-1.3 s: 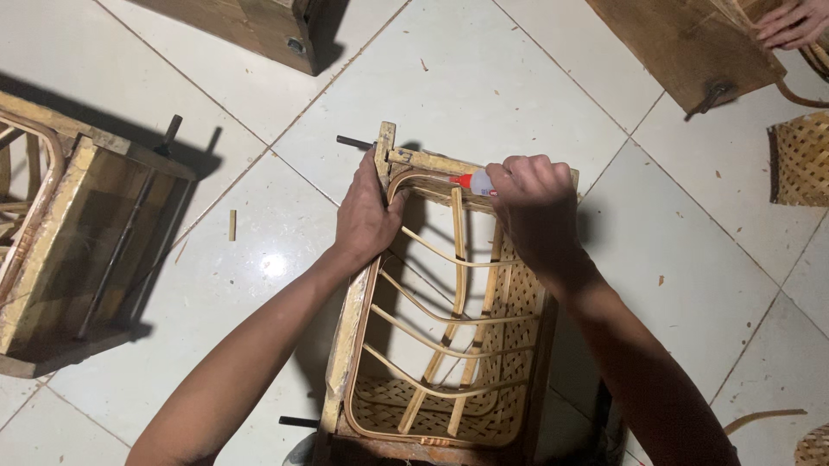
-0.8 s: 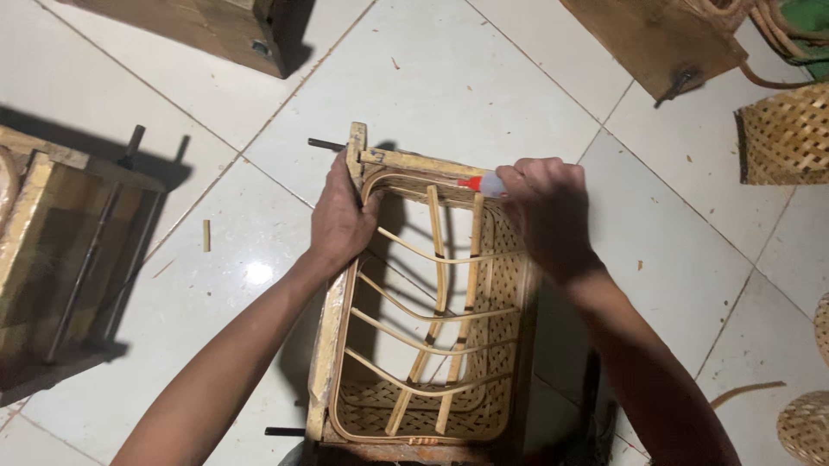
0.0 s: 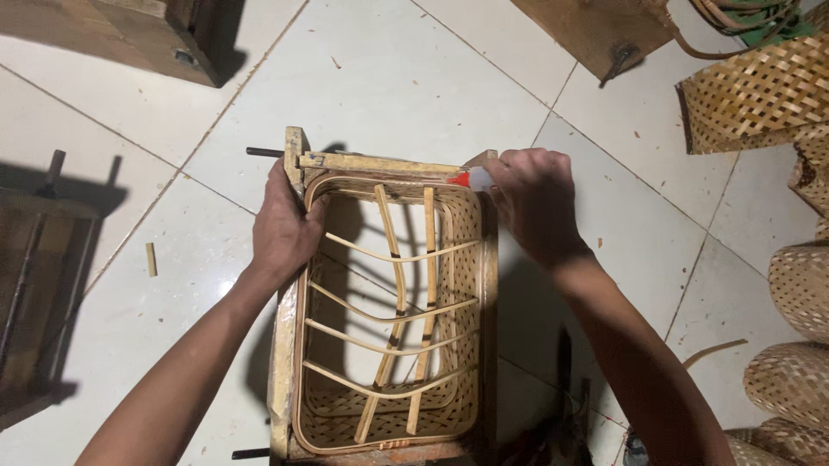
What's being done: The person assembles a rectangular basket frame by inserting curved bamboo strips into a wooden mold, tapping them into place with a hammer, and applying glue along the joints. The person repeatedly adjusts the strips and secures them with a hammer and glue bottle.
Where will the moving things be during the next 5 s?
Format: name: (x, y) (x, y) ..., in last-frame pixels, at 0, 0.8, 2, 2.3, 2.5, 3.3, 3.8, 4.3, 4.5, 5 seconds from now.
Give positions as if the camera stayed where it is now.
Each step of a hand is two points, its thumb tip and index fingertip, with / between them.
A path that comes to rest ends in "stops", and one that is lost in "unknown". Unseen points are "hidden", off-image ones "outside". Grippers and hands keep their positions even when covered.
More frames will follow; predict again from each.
small glue bottle with red nozzle: (475, 179) (499, 188) (491, 273) (490, 290) (489, 306) (485, 344) (481, 371) (480, 371) (481, 379) (478, 407)
left hand: (322, 202)/(289, 153) (317, 204)/(284, 159) (308, 199)/(279, 160) (308, 198)/(279, 161) (310, 196)/(281, 158) (306, 198)/(279, 159) (304, 195)/(278, 154) (307, 192)/(283, 156) (309, 191)/(284, 154) (307, 234)/(279, 205)
right hand: (488, 186)/(490, 166) (513, 185)/(512, 179) (489, 256)/(479, 273) (486, 273)/(477, 286) (487, 294)/(476, 303) (484, 330)/(477, 338) (479, 361)/(475, 371) (478, 360)/(477, 375) (478, 369)/(482, 390) (478, 406)/(483, 420)

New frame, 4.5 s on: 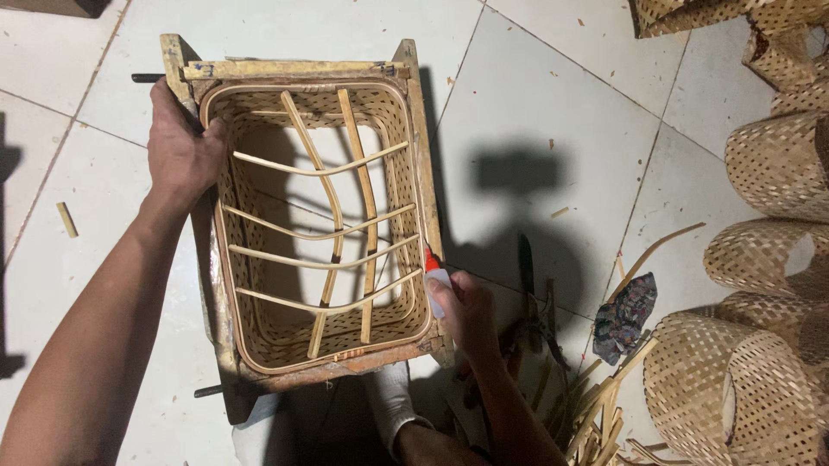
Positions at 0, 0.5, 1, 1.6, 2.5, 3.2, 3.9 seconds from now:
small glue bottle with red nozzle: (438, 286) (441, 315) (438, 324) (439, 359) (436, 331) (406, 330) (385, 335)
left hand: (222, 118)/(182, 77) (224, 161)/(188, 135) (250, 359)/(230, 325) (253, 352)/(233, 319) (280, 360)/(234, 313) (283, 356)/(240, 304) (289, 355)/(248, 300)
right hand: (433, 277)/(440, 296) (440, 313)/(448, 326) (436, 320)/(443, 337) (436, 356)/(436, 363) (451, 344)/(446, 318) (420, 343)/(412, 318) (405, 344)/(391, 320)

